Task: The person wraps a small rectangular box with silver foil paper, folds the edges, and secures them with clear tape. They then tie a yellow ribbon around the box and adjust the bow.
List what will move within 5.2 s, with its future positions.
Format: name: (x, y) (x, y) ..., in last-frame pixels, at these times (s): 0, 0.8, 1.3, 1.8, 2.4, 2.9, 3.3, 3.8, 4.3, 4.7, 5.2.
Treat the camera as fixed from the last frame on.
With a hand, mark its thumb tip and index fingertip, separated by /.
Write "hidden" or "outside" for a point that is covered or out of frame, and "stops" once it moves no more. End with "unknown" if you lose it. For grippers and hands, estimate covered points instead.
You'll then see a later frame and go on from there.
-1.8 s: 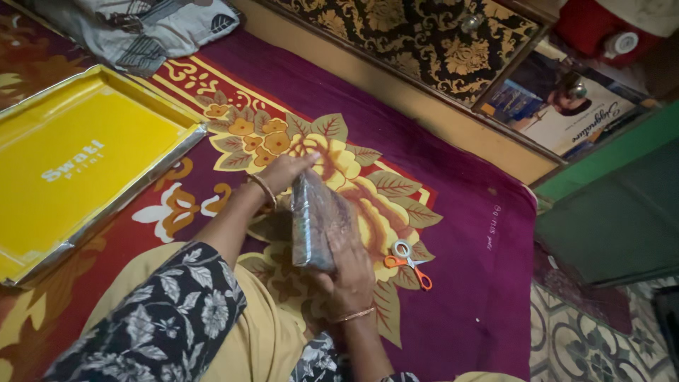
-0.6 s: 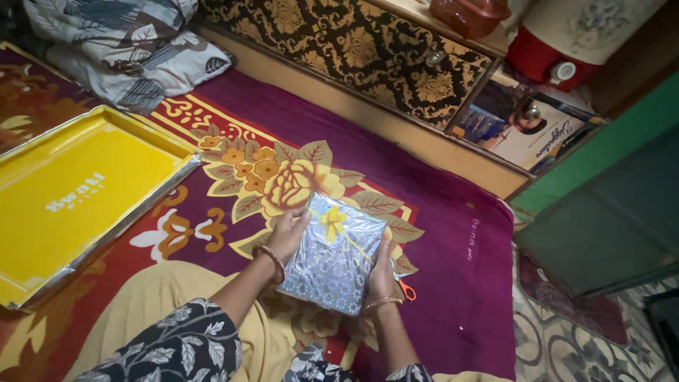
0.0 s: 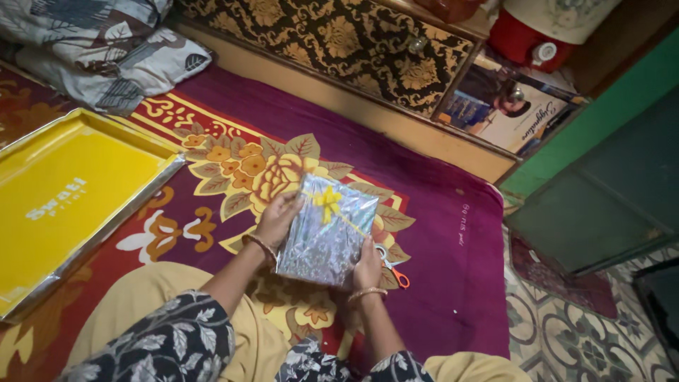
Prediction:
silver foil-wrapped gift box with yellow bow: (328, 231) (325, 227) (322, 239) (331, 231) (332, 222) (333, 222) (330, 231) (331, 240) (334, 252) stops
left hand: (302, 200)/(302, 192) (303, 204)/(302, 193) (305, 214)/(299, 209) (305, 212)/(308, 211) (309, 213)/(311, 207) (304, 201)/(309, 202) (299, 216)/(299, 201) (299, 205)/(298, 215) (304, 212)/(311, 221) (301, 214)/(303, 215) (305, 213)/(307, 212)
right hand: (370, 239)/(357, 239) (362, 237)/(362, 225) (357, 244)/(361, 234) (372, 242)/(373, 233) (362, 251)/(368, 236) (364, 250)/(370, 234) (364, 252)/(374, 237) (365, 255)/(374, 236) (373, 251)/(372, 243) stops

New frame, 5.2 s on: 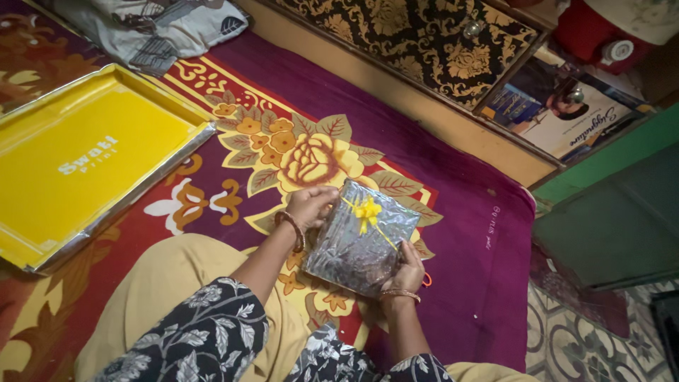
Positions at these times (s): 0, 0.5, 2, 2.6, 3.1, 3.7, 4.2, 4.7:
silver foil-wrapped gift box with yellow bow: (361, 239) (353, 229) (352, 229) (353, 229) (351, 232) (343, 224) (351, 210) (342, 214)
left hand: (337, 193)/(339, 192) (335, 192)/(331, 200) (326, 184)/(321, 181) (324, 184)/(333, 184) (337, 183)/(327, 205) (328, 176)/(325, 189) (330, 156)/(332, 165) (326, 161)/(332, 163)
right hand: (405, 242)/(403, 235) (396, 232)/(394, 222) (395, 230)/(397, 220) (397, 231)/(397, 222) (395, 231)/(397, 223) (401, 228)/(394, 216) (397, 219)/(404, 202) (386, 222)/(394, 206)

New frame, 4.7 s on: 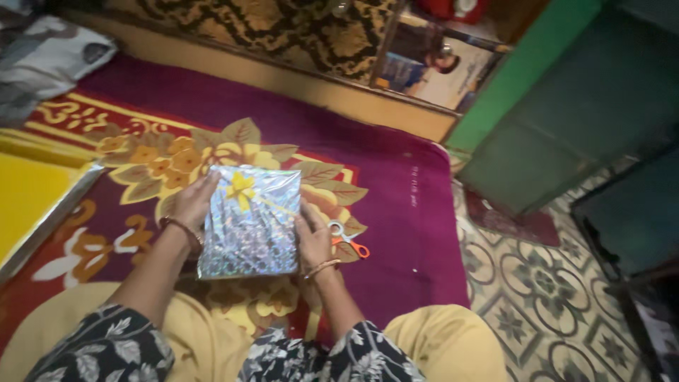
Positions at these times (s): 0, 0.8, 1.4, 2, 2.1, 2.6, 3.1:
silver foil-wrapped gift box with yellow bow: (250, 222) (267, 177) (256, 203) (257, 231) (256, 229) (255, 223) (254, 214)
left hand: (215, 176)/(226, 176) (227, 117)/(241, 124) (216, 153)/(233, 163) (216, 204)/(230, 204) (216, 203)/(229, 202) (217, 195)/(229, 199) (221, 204)/(222, 194)
right hand: (295, 216)/(299, 198) (321, 182)/(325, 162) (303, 201)/(307, 184) (298, 224)/(300, 213) stops

